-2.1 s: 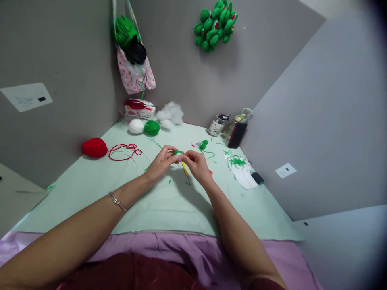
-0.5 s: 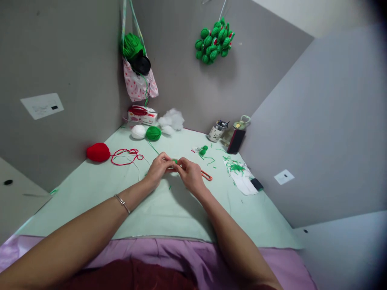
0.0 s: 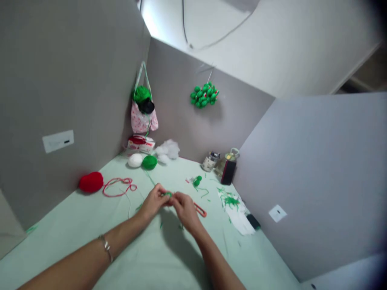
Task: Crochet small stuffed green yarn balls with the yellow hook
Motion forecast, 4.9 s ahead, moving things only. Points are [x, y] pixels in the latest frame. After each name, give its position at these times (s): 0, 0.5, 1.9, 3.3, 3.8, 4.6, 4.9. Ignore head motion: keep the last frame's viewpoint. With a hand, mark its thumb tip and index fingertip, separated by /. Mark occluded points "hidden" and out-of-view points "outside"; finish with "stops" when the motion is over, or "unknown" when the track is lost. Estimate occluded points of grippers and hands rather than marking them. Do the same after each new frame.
left hand: [176, 195]/[166, 195] [173, 192]/[169, 189] [173, 196]/[169, 193] [171, 191]/[171, 188] [173, 194]/[170, 190] [172, 196]/[167, 194] [171, 194]/[167, 190]
right hand: [172, 199]/[171, 207] [171, 197]/[174, 203] [172, 199]/[172, 205] [167, 204]/[167, 209] [170, 198]/[171, 206] [168, 202]/[169, 209] [175, 193]/[176, 200]

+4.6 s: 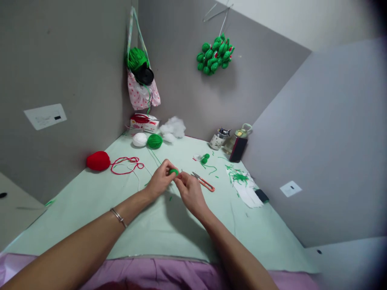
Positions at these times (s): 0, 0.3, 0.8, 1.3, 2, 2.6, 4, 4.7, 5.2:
small green crocheted ball: [174, 172] [175, 169] [173, 172] [177, 169] [174, 167] [173, 164] [156, 155] [180, 174] [182, 176]
yellow crochet hook: hidden [187, 184] hidden hidden hidden [186, 187] hidden [217, 163] [209, 167]
left hand: [179, 173]/[174, 170] [178, 170]/[174, 167] [176, 174]/[174, 169] [178, 171]/[177, 165] [178, 170]/[177, 164] [177, 164]/[175, 159] [156, 147]/[157, 146] [184, 171]/[183, 170] [186, 174]/[184, 172]
right hand: [175, 178]/[176, 185] [183, 169]/[184, 176] [177, 177]/[179, 183] [179, 173]/[179, 180] [178, 174]/[176, 176] [187, 180]/[184, 173] [221, 189]/[213, 198] [230, 153]/[213, 162] [213, 159]/[204, 165]

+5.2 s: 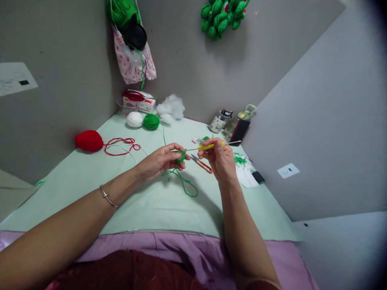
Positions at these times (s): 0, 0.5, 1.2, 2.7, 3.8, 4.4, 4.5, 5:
small green crocheted ball: [181, 156] [185, 161] [201, 178] [193, 183] [189, 192] [189, 196] stops
yellow crochet hook: [210, 147] [202, 161] [221, 177] [219, 195] [227, 199] [233, 187] [233, 188] [234, 195]
left hand: [185, 154]/[183, 153] [190, 154]/[192, 155] [168, 144]/[162, 161] [197, 187]/[186, 150] [193, 197]/[183, 151] [190, 200]/[190, 157] [190, 200]/[189, 158] [187, 199]/[192, 161]
right hand: [216, 137]/[205, 145] [188, 156]/[182, 152] [207, 170]/[201, 168] [203, 180]/[201, 173] [205, 190]/[202, 188] [223, 187]/[214, 191] [223, 189]/[213, 192] [213, 196]/[203, 199]

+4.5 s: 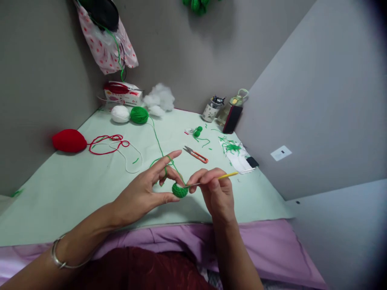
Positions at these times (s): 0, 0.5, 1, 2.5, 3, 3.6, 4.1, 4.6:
yellow crochet hook: [223, 176] [224, 183] [207, 231] [223, 177] [218, 174] [221, 205] [192, 230] [230, 193]
left hand: [180, 194]/[178, 150] [178, 193]/[181, 153] [181, 183]/[174, 149] [181, 195]/[189, 163] [181, 193]/[179, 152] [177, 190]/[178, 155] [184, 187]/[178, 158] [181, 200]/[184, 160]
right hand: [213, 178]/[203, 183] [203, 187]/[193, 192] [189, 193]/[179, 191] [212, 178]/[206, 184] [206, 175]/[198, 180] [192, 194]/[181, 196] [182, 195]/[173, 194] [209, 191]/[201, 190]

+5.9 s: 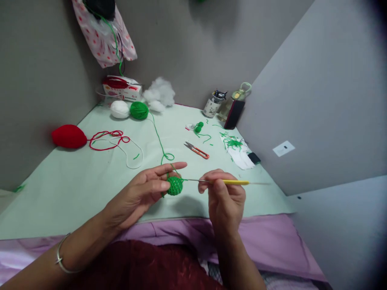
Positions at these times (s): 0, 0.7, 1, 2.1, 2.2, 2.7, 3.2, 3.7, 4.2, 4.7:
small green crocheted ball: [175, 186] [176, 189] [175, 190] [179, 187] [178, 189] [174, 190] [180, 192] [177, 190] [175, 188] [180, 190]
yellow crochet hook: [232, 182] [221, 171] [221, 175] [207, 228] [222, 213] [227, 177] [223, 191] [220, 174] [220, 208] [214, 224]
left hand: [174, 181]/[185, 163] [185, 195]/[188, 160] [183, 195]/[190, 162] [184, 187]/[186, 163] [184, 190]/[186, 162] [175, 187]/[190, 165] [187, 203]/[189, 163] [188, 197]/[187, 160] [185, 193]/[186, 163] [181, 187]/[187, 164]
right hand: [215, 178]/[208, 178] [206, 174]/[197, 179] [201, 180]/[192, 183] [186, 196]/[177, 193] [198, 198]/[188, 191] [211, 177]/[205, 180] [201, 186]/[194, 186] [205, 176]/[195, 178] [191, 195]/[180, 192] [192, 200]/[188, 195]

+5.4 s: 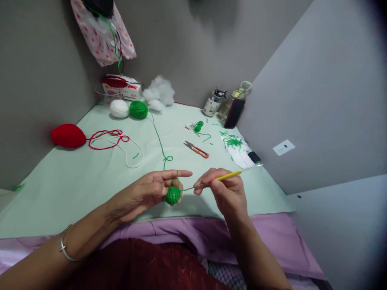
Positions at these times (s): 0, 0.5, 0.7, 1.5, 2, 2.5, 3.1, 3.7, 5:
small green crocheted ball: [173, 195] [178, 191] [176, 190] [175, 190] [180, 186] [180, 189] [175, 191] [183, 192] [179, 190]
yellow crochet hook: [227, 176] [217, 187] [215, 174] [217, 182] [196, 229] [211, 223] [229, 180] [218, 192] [222, 212]
left hand: [173, 190]/[192, 173] [185, 201]/[187, 164] [183, 199]/[187, 165] [180, 196]/[184, 165] [182, 182]/[181, 161] [181, 185]/[185, 167] [176, 187]/[190, 174] [191, 200]/[188, 164] [182, 186]/[189, 166]
right hand: [210, 180]/[204, 181] [196, 184]/[190, 183] [203, 176]/[196, 180] [197, 186]/[187, 188] [187, 196]/[175, 196] [190, 197]/[185, 192] [210, 181]/[204, 182] [193, 187]/[186, 185] [197, 197]/[189, 191]

